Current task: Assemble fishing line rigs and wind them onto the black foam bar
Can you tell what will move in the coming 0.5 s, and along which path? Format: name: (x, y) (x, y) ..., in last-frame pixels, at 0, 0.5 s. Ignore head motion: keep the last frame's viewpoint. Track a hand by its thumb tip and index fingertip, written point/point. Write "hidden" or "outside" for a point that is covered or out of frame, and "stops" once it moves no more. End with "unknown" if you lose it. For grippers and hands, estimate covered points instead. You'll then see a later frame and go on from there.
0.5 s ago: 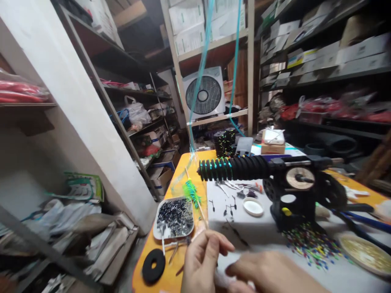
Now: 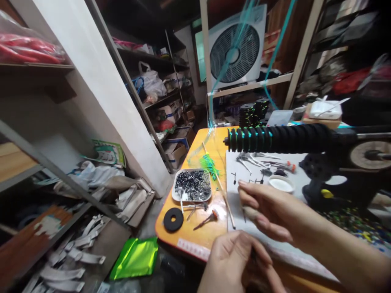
thin fishing line rig with black fittings: (252, 252) (252, 279)
left hand: (236, 224)/(263, 255) (237, 245)/(272, 287)

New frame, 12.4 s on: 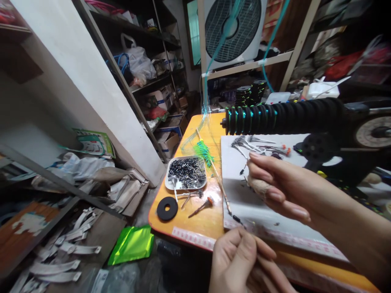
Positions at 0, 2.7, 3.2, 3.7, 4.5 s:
thin fishing line rig with black fittings: (237, 220) (241, 212) (242, 216) (244, 223) (246, 212)
left hand: (233, 232)/(264, 257) (242, 225)/(270, 249) (242, 219)/(235, 196) (259, 225)/(241, 198) (248, 220)/(251, 210)

